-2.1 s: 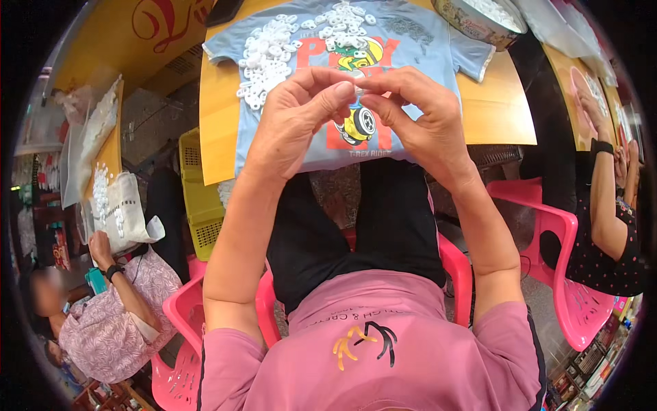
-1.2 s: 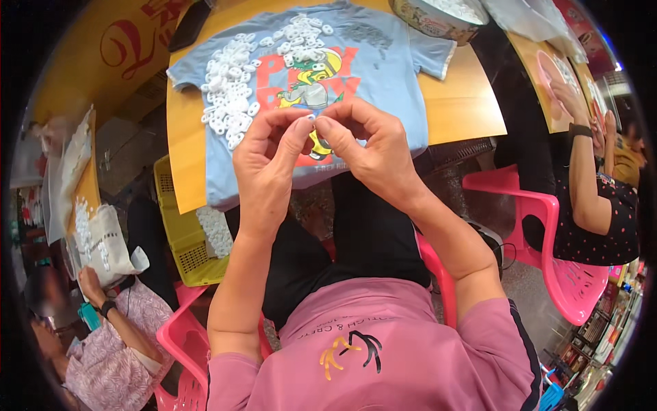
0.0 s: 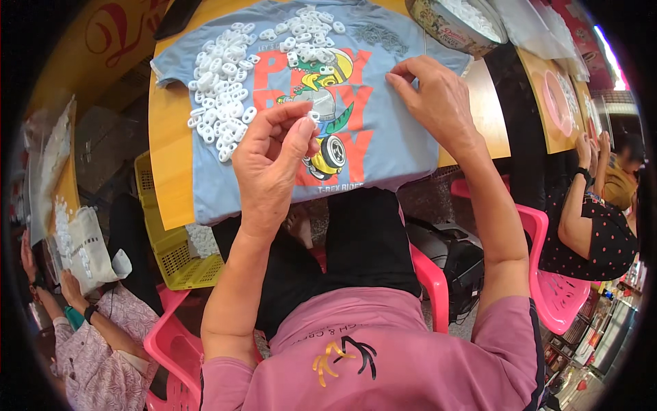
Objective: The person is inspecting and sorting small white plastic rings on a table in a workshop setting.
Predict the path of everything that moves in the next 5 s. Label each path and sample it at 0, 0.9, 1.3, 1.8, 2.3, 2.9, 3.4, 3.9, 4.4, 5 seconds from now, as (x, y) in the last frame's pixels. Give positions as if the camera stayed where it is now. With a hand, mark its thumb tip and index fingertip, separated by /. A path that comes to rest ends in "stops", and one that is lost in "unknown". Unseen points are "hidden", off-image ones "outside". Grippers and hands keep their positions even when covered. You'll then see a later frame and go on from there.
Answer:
left hand: (306, 123)/(307, 106) (307, 120)/(306, 110) (310, 120)/(306, 114) (308, 118)/(307, 115) (308, 116)/(307, 113) (307, 118)/(306, 115) (306, 117)/(306, 117) (310, 119)/(310, 119) (308, 123)/(308, 121) (313, 126)/(311, 125)
right hand: (396, 76)/(403, 72) (384, 80)/(374, 77) (332, 94)/(325, 98) (327, 99)/(320, 100) (328, 97)/(322, 97) (322, 102)/(320, 99) (323, 106)/(319, 102) (333, 110)/(333, 97) (321, 117)/(326, 111) (331, 119)/(332, 112)

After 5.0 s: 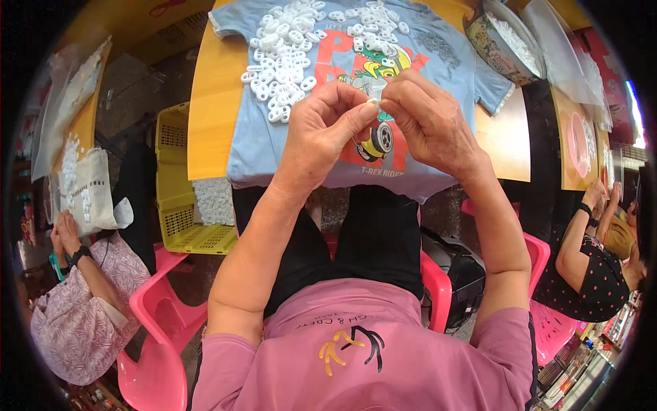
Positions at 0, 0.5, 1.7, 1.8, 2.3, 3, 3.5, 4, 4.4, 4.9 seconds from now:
small white plastic ring: (374, 103) (368, 97) (359, 86) (359, 86) (359, 85) (358, 83) (358, 83) (357, 83) (358, 83) (349, 79)
left hand: (372, 107)/(368, 107) (370, 102)/(366, 102) (358, 92)/(356, 88) (359, 92)/(356, 88) (357, 91)/(355, 89) (357, 88)/(355, 86) (357, 89)/(355, 88) (357, 89)/(355, 88) (357, 89)/(354, 86) (352, 85)/(349, 82)
right hand: (389, 106)/(392, 99) (383, 96)/(388, 96) (397, 72)/(375, 64) (396, 74)/(375, 66) (389, 83)/(376, 68) (385, 86)/(380, 68) (388, 84)/(382, 67) (386, 85)/(382, 67) (393, 79)/(376, 69) (387, 86)/(375, 71)

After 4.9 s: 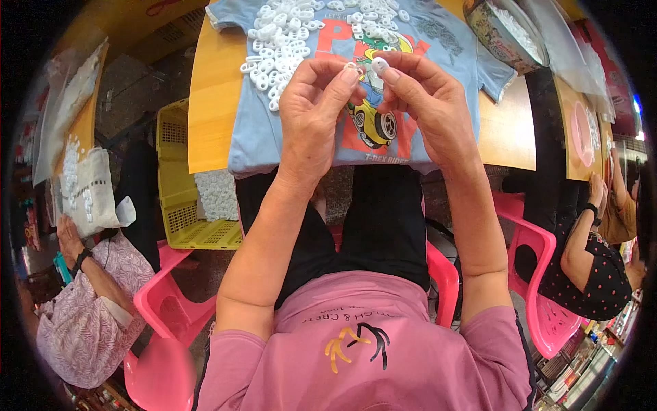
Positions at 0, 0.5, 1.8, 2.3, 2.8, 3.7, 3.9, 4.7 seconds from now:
small white plastic ring: (351, 67) (361, 71) (355, 76) (359, 74) (363, 75) (363, 73) (368, 75) hidden
white oval two-hole plastic piece: (380, 66) (375, 67) (381, 64) (389, 76) (383, 71) (373, 71) (377, 71) (383, 112)
left hand: (354, 72)/(351, 69) (359, 77)/(356, 74) (355, 80)/(353, 78) (358, 79)/(356, 76) (363, 81)/(359, 78) (364, 79)/(362, 77) (368, 81)/(366, 79) (381, 120)/(400, 98)
right hand: (390, 73)/(377, 58) (396, 72)/(373, 57) (386, 77)/(383, 60) (392, 80)/(379, 68) (395, 73)/(386, 59) (385, 78)/(378, 62) (387, 79)/(380, 60) (410, 119)/(393, 62)

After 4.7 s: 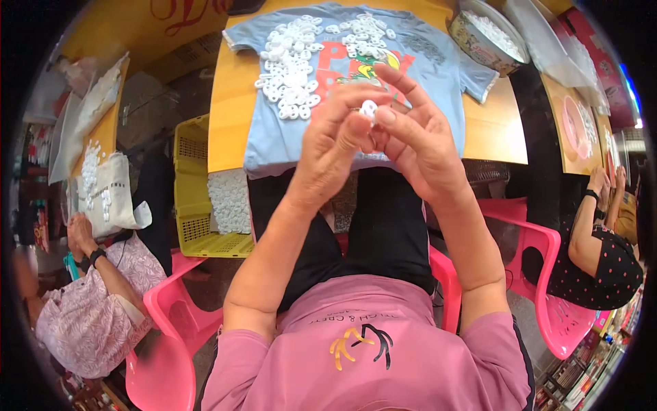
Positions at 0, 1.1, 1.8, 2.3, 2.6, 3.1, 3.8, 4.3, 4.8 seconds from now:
white oval two-hole plastic piece: (369, 110) (357, 121) (312, 121) (185, 183) hidden hidden hidden hidden hidden
left hand: (364, 113)/(382, 99) (325, 109)/(381, 102) (292, 114)/(327, 107) (187, 186)/(194, 166) (191, 198)/(183, 181) (217, 158)/(214, 140) (361, 97)/(367, 81) (373, 99)/(372, 93) unknown
right hand: (389, 112)/(376, 72) (373, 118)/(370, 75) (320, 119)/(328, 72) (327, 58)/(320, 48) (326, 49)/(326, 40) (340, 52)/(343, 48) (380, 82)/(371, 80) (414, 78)/(409, 75) (440, 82)/(442, 78)

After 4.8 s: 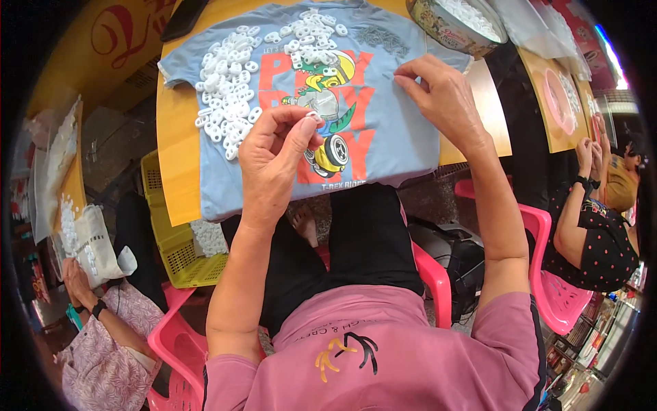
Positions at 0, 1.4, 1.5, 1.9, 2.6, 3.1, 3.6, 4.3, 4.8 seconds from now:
right hand: (405, 78)/(406, 72) (331, 95)/(321, 92) (329, 95)/(319, 95) (321, 100)/(317, 102) (311, 103)/(317, 103) (310, 97)/(310, 100) (314, 100)/(321, 94) (317, 101)/(322, 97) (309, 104)/(312, 102)

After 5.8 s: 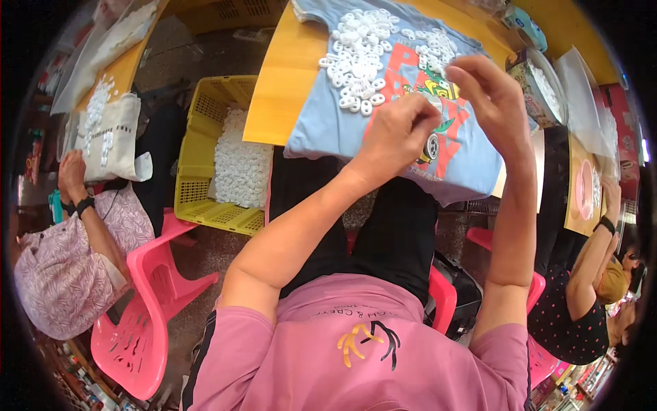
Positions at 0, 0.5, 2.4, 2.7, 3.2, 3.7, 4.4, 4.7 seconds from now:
left hand: (434, 119)/(429, 114) (431, 123)/(430, 102) (424, 107)/(422, 103) stops
right hand: (451, 72)/(449, 72) (352, 93)/(352, 86) (448, 106)/(443, 96) (443, 105)/(437, 93) (451, 105)/(442, 95) (446, 105)/(443, 93) (451, 106)/(441, 94) (445, 107)/(440, 95)

